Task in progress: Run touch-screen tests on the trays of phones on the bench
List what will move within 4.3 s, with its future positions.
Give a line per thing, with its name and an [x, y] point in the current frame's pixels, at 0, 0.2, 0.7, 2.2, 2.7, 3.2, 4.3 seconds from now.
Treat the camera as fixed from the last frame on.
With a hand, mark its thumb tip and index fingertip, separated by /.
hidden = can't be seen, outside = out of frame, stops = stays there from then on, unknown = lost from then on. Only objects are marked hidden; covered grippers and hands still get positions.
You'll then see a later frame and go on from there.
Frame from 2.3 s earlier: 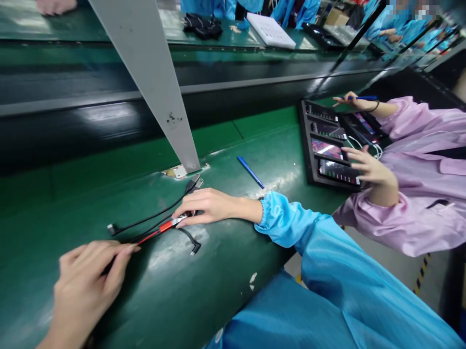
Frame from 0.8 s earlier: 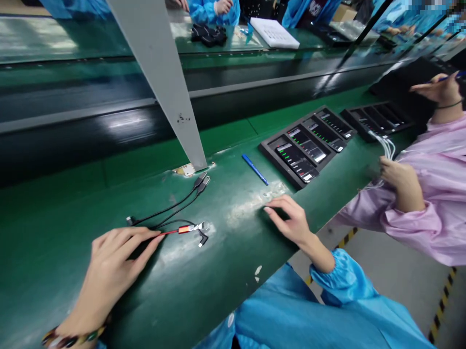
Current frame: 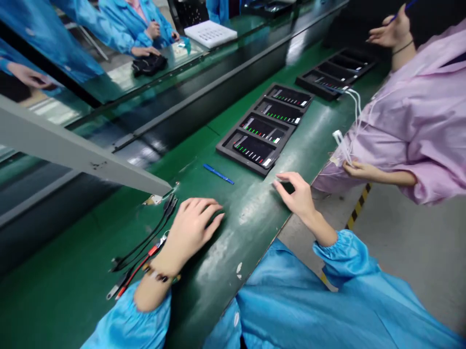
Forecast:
white charging cable: [344, 150] [344, 150] hidden hidden [341, 162] hidden [278, 130]
left hand: [221, 215]/[222, 210] [247, 188]/[244, 175] [249, 182]/[247, 170] [248, 184]/[246, 178] [249, 184]/[247, 178] [239, 144]/[235, 142] [248, 146]/[241, 140]
right hand: [277, 181]/[276, 177] [322, 175]/[333, 161] [317, 198]/[307, 188] unknown

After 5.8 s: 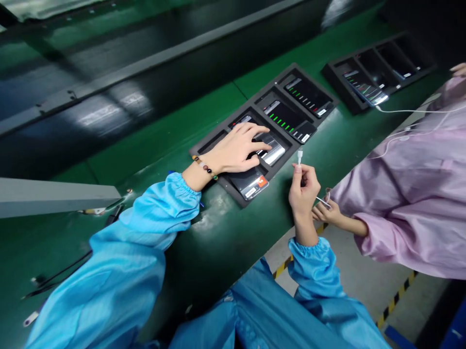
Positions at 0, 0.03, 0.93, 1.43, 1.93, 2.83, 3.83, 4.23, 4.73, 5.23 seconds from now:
white charging cable: [301, 173] [301, 172] [301, 172] [297, 171] [307, 167] [309, 166] [309, 164] [310, 163] [310, 165] [305, 193]
left hand: [256, 158]/[271, 150] [255, 156]/[269, 150] [245, 137]/[255, 133] [247, 150]/[262, 146] [280, 133]/[298, 123] [281, 124]/[297, 122] [301, 84]/[302, 78] [302, 103]/[315, 95] [301, 104]/[312, 98] [249, 208]/[269, 176]
right hand: [299, 167]/[293, 169] [299, 167]/[293, 169] [295, 170]/[293, 169] [291, 171]/[288, 171] [299, 170]/[295, 170] [299, 169]/[294, 169] [297, 168]/[293, 167] [298, 169]/[293, 167] [299, 168]/[295, 165] [287, 184]/[281, 180]

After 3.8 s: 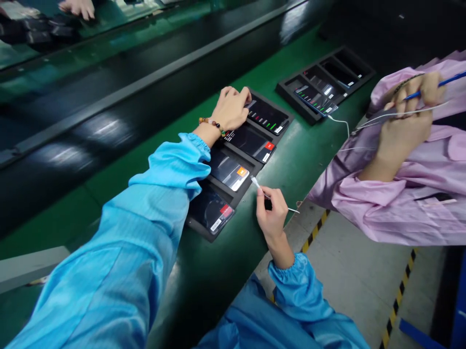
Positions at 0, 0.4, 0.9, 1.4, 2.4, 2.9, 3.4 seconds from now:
white charging cable: [264, 193] [264, 192] [265, 193] [263, 224] [235, 246] [255, 243] [268, 250]
black smartphone with white label: [211, 209] [211, 209] [211, 209] [210, 215] [200, 212] [212, 217] [220, 222]
left hand: [253, 109]/[255, 101] [259, 125]/[270, 116] [257, 127]/[267, 119] [215, 244]/[232, 206] [221, 240]/[233, 209] [222, 244]/[237, 207] [237, 270]/[257, 249]
right hand: [261, 193]/[257, 191] [261, 192]/[257, 191] [262, 192]/[259, 189] [252, 211]/[248, 206] [233, 231]/[232, 229] [268, 243]/[275, 230] [258, 220]/[260, 216]

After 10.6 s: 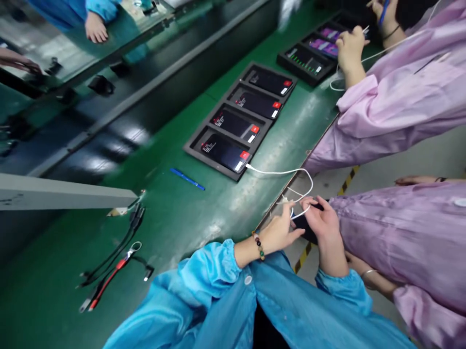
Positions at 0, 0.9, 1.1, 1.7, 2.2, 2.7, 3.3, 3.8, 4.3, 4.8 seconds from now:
white charging cable: [295, 208] [276, 212] [284, 224] [238, 155] [181, 211] [216, 181] [277, 142] [276, 142] [274, 136] [270, 139]
black smartphone with white label: [236, 124] [236, 124] [236, 124] [236, 124] [236, 124] [236, 124] [236, 124] [236, 124] [236, 124] [246, 132]
left hand: [305, 231]/[299, 206] [274, 186]/[278, 190] [269, 186]/[276, 188] [211, 207]/[212, 208] [189, 202]/[206, 197] [236, 206]/[234, 196] unknown
right hand: [311, 192]/[313, 198] [278, 230]/[280, 220] [287, 239]/[287, 219] [256, 171]/[268, 173] [204, 232]/[212, 228] [202, 154]/[203, 162] [269, 138]/[273, 145] [269, 137]/[270, 145] [267, 131]/[269, 140] [264, 137]/[265, 144]

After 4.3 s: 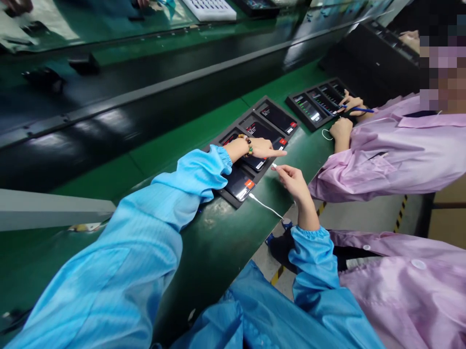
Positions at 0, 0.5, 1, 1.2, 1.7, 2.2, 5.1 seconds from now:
white charging cable: [279, 171] [274, 173] [275, 172] [274, 172] [273, 172] [271, 174] [286, 182]
black smartphone with white label: [255, 161] [254, 161] [256, 159] [257, 158] [256, 157] [255, 159] [249, 151]
right hand: [275, 166]/[272, 172] [270, 171]/[268, 175] [272, 171]/[269, 174] [270, 171]/[267, 174] [269, 171]/[266, 175] [264, 169]/[266, 175] [323, 181]/[314, 190]

